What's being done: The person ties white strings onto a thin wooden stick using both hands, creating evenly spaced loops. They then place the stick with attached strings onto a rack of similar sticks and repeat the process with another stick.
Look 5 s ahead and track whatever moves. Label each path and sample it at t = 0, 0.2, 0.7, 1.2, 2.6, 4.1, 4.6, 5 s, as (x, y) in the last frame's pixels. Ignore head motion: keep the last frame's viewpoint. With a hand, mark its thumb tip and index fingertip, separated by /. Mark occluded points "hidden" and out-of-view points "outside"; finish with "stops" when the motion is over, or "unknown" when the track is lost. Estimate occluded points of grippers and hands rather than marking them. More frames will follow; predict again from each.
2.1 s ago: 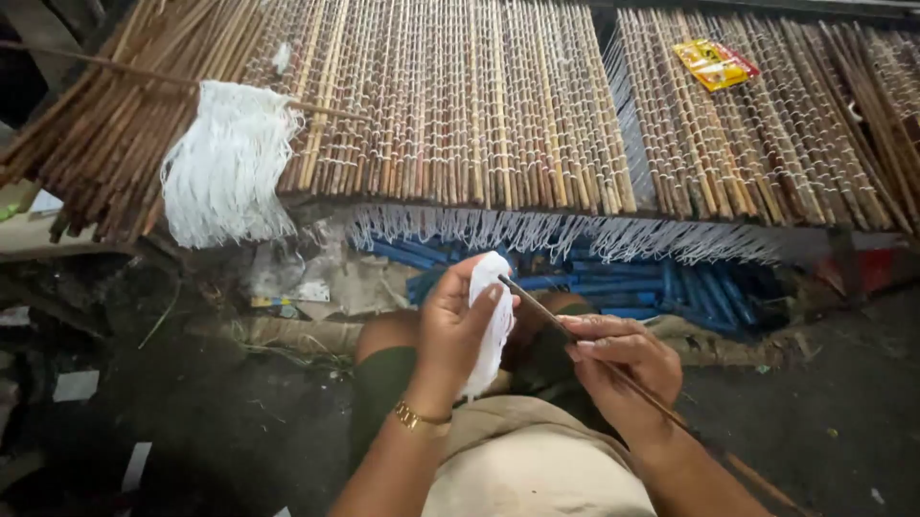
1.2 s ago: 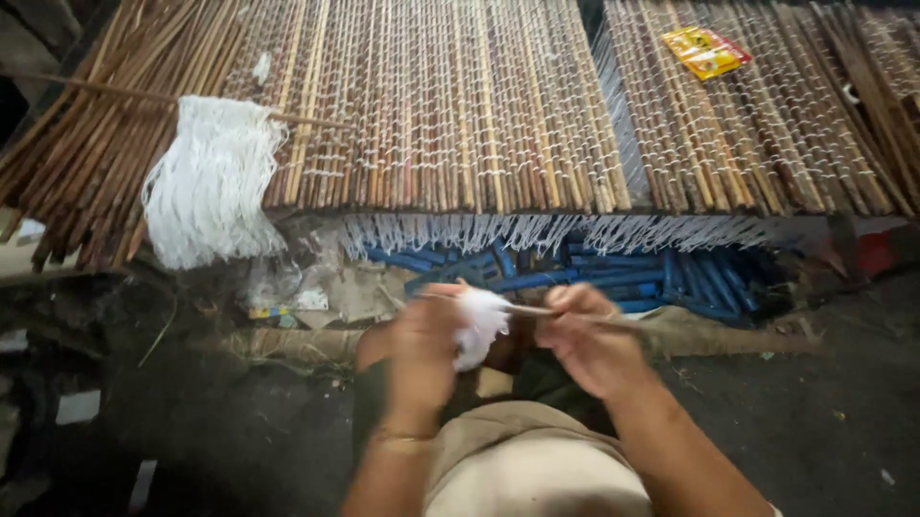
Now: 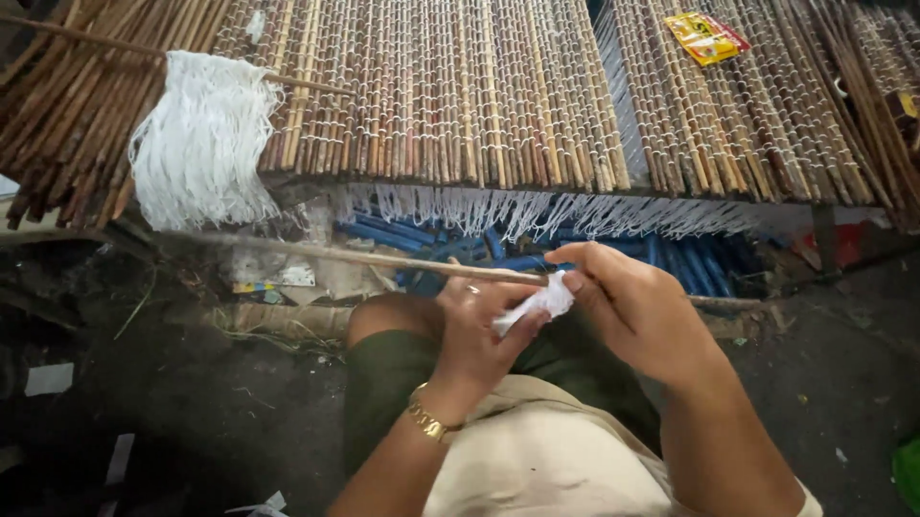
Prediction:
thin wooden stick: (460, 270) (464, 268) (459, 264) (459, 268) (454, 263) (436, 247) (525, 248) (531, 149)
small bundle of white strings: (535, 304) (523, 310) (534, 307) (519, 324) (523, 314) (535, 319) (557, 287) (631, 278)
left hand: (548, 317)/(536, 294) (508, 298)/(514, 293) (520, 305)/(519, 289) (448, 283)/(471, 282) (490, 289)/(490, 294) (431, 256)/(450, 290) (331, 248)/(338, 230) (363, 291)/(382, 305)
right hand: (572, 282)/(557, 274) (572, 293)/(558, 286) (562, 292)/(549, 290) (546, 293)/(552, 292) (563, 294)/(558, 291) (559, 286)/(564, 288) (594, 267)/(601, 263) (688, 203)/(698, 200)

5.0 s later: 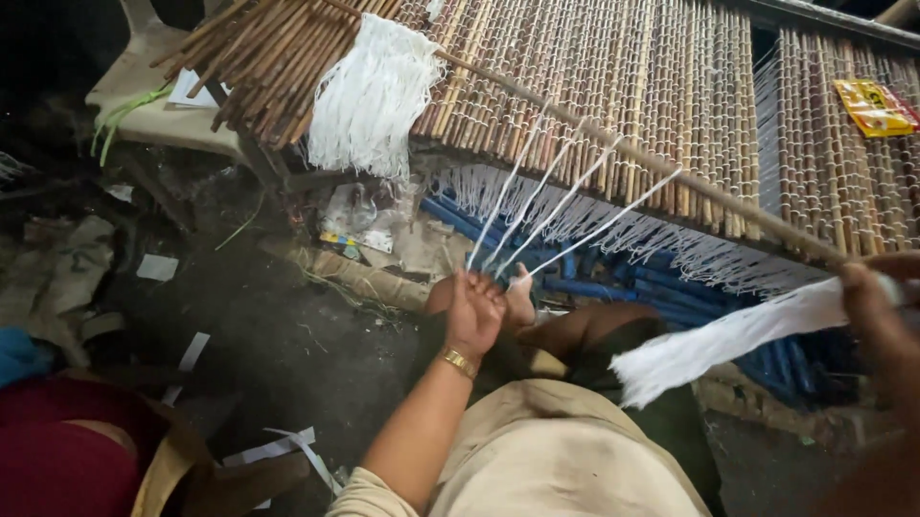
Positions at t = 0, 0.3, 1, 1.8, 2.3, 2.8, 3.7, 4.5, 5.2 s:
thin wooden stick: (676, 175) (662, 219) (620, 260) (579, 248) (574, 240) (576, 244) (581, 245) (566, 244) (580, 235)
small bundle of white strings: (747, 330) (728, 314) (675, 334) (669, 336) (669, 337) (660, 344) (664, 338) (662, 342) (668, 334)
left hand: (460, 269)/(475, 286) (614, 276)/(629, 266) (559, 234)/(571, 219) (604, 277)/(620, 279) (669, 340)/(663, 317) (612, 282)/(622, 292) (619, 302)/(620, 289) (630, 293)/(618, 278) (564, 255)/(585, 272)
right hand: (844, 270)/(854, 270) (784, 296)/(798, 293) (741, 330)/(737, 315) (719, 338)/(715, 328) (728, 323)/(711, 323) (705, 332)/(720, 325) (724, 335)/(716, 321) (714, 337)/(710, 322) (703, 323)/(703, 320)

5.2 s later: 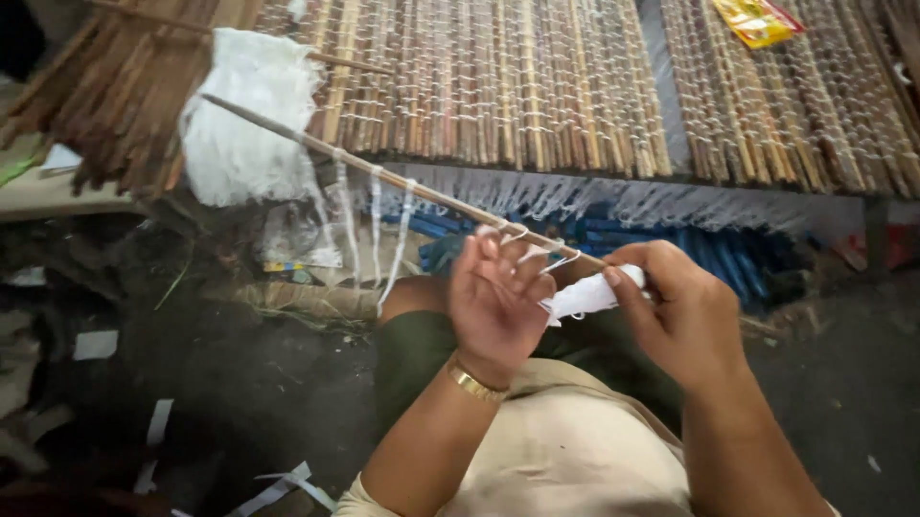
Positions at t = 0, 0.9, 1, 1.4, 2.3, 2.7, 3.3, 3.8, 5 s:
thin wooden stick: (482, 217) (548, 155) (551, 138) (529, 197) (517, 204) (529, 160) (469, 231) (406, 204) (391, 222)
small bundle of white strings: (586, 294) (623, 268) (637, 266) (618, 290) (598, 296) (627, 279) (596, 298) (595, 292) (590, 310)
left hand: (471, 240)/(493, 253) (428, 271)/(444, 296) (423, 282)/(441, 298) (548, 243)/(554, 221) (510, 224)/(539, 234) (487, 271)/(491, 279) (558, 258)/(573, 254) (587, 293)/(589, 285) (544, 265)/(561, 286)
right hand: (615, 275)/(616, 272) (695, 214)/(699, 204) (709, 207)/(710, 200) (670, 254)/(672, 247) (644, 255)/(643, 254) (679, 236)/(682, 233) (632, 291)/(621, 273) (627, 285)/(637, 270) (615, 283)/(626, 286)

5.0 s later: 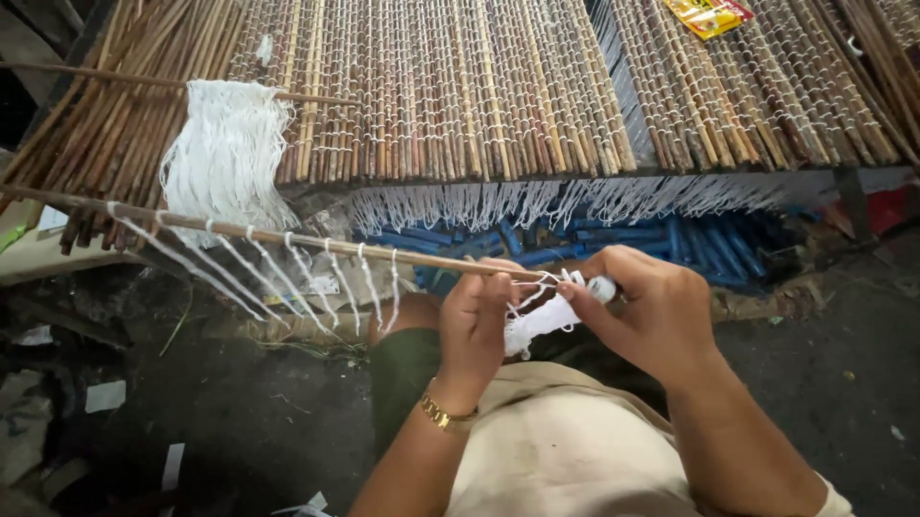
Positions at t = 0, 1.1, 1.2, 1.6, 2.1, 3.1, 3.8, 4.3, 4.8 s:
thin wooden stick: (352, 248) (368, 234) (375, 229) (375, 228) (362, 247) (365, 227) (398, 216) (436, 192) (346, 220)
small bundle of white strings: (553, 312) (570, 299) (573, 297) (555, 310) (561, 303) (556, 300) (551, 287) (571, 278) (562, 296)
left hand: (503, 273)/(525, 291) (567, 300)/(562, 292) (563, 300)/(560, 298) (505, 275)/(522, 280) (553, 292)/(558, 292) (467, 269)/(479, 277) (430, 255)/(446, 257) (483, 295)/(490, 299) (567, 295)/(556, 275)
right hand: (573, 284)/(586, 285) (580, 269)/(591, 296) (584, 271)/(591, 292) (583, 277)/(598, 284) (568, 289)/(591, 286) (589, 274)/(586, 282) (578, 258)/(585, 256) (609, 243)/(609, 227) (604, 283)/(582, 266)

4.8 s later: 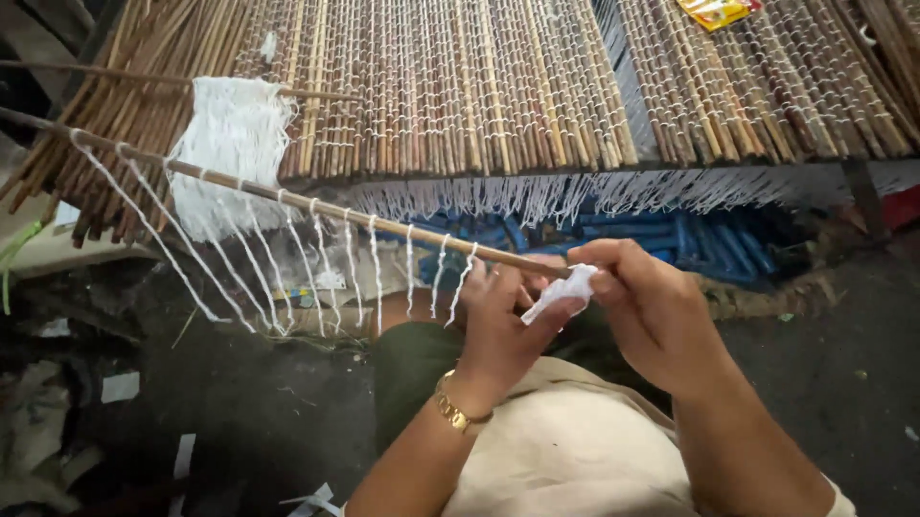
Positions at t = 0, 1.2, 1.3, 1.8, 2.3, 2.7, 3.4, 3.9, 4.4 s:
thin wooden stick: (345, 214) (345, 205) (344, 204) (344, 210) (342, 216) (335, 205) (347, 191) (334, 197) (320, 204)
small bundle of white strings: (561, 290) (569, 285) (556, 293) (543, 299) (532, 301) (531, 295) (535, 290) (530, 304) (543, 298)
left hand: (566, 288)/(555, 269) (553, 277)/(561, 280) (531, 264)/(547, 273) (524, 264)/(533, 278) (525, 267)/(543, 277) (545, 268)/(549, 273) (571, 293)/(543, 279) (516, 266)/(543, 271) (568, 286)/(575, 285)
right hand: (602, 277)/(580, 259) (585, 267)/(579, 263) (581, 273)/(586, 263) (585, 270)/(590, 265) (587, 270)/(582, 267) (596, 260)/(583, 268) (597, 257)/(589, 269) (582, 270)/(596, 270) (599, 263)/(580, 267)

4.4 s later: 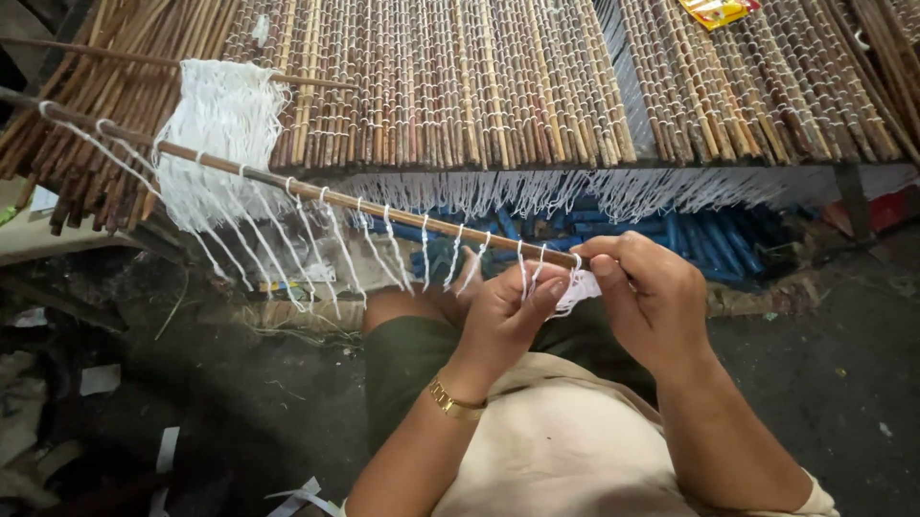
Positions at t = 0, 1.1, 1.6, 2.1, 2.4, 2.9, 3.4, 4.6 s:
thin wooden stick: (316, 192) (294, 186) (272, 273) (247, 289) (277, 282) (317, 241) (292, 228) outside
small bundle of white strings: (575, 290) (583, 300) (620, 289) (758, 373) (607, 355) stops
left hand: (567, 281)/(574, 280) (552, 280)/(557, 266) (410, 277)/(419, 270) (378, 288)/(392, 280) (443, 289)/(461, 284) (556, 300)/(569, 292) (512, 282)/(517, 291) (473, 317)/(486, 332)
right hand: (601, 258)/(580, 262) (587, 273)/(565, 254) (711, 282)/(699, 261) (637, 333)/(623, 314) (561, 336)/(555, 309) (586, 314)/(564, 294) (591, 295)/(563, 274) outside

